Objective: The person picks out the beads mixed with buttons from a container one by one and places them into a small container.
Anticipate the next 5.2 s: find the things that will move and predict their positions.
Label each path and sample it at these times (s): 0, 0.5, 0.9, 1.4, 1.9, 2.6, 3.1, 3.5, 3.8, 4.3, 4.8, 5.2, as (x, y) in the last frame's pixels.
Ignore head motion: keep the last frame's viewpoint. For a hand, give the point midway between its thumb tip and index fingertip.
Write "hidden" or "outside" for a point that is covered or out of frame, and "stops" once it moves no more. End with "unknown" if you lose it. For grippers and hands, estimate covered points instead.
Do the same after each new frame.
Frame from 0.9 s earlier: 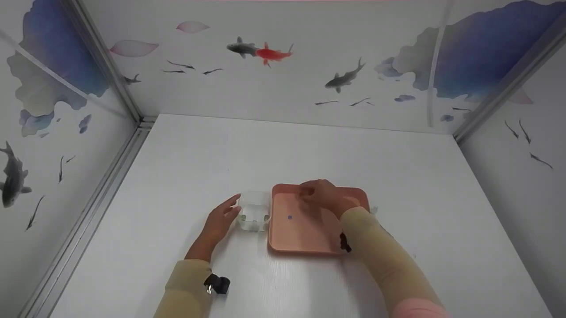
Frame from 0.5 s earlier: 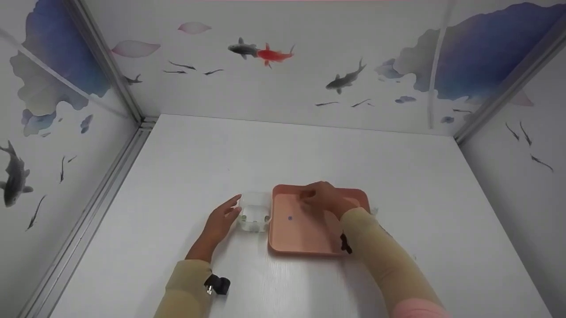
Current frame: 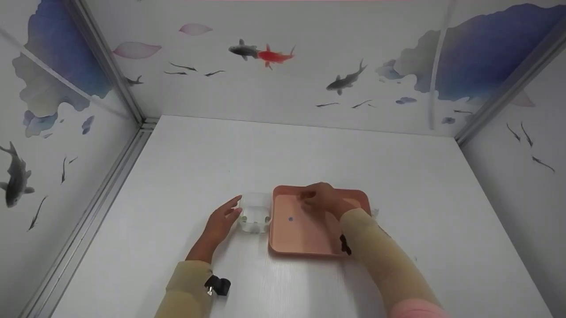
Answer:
small bead: hidden hidden hidden (302, 199) (303, 200) (302, 195) (301, 195) (298, 194) (294, 192) (287, 193) (280, 197) (274, 198)
right hand: (304, 198) (306, 199) (308, 199) (309, 199) (309, 199) (308, 195) (304, 194) (301, 190) (297, 189) (291, 189) (283, 194) (278, 195)

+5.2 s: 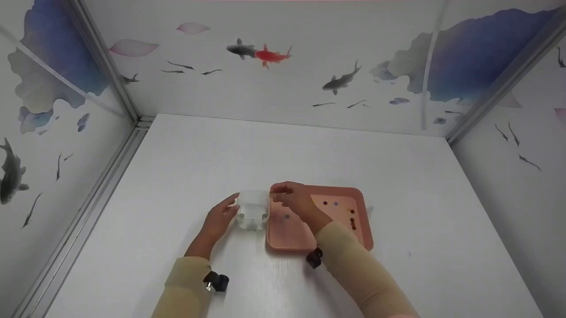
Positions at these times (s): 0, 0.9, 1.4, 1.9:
small bead: (272, 195) (260, 195) (255, 196) hidden
right hand: (275, 192) (265, 194) (261, 197) unknown

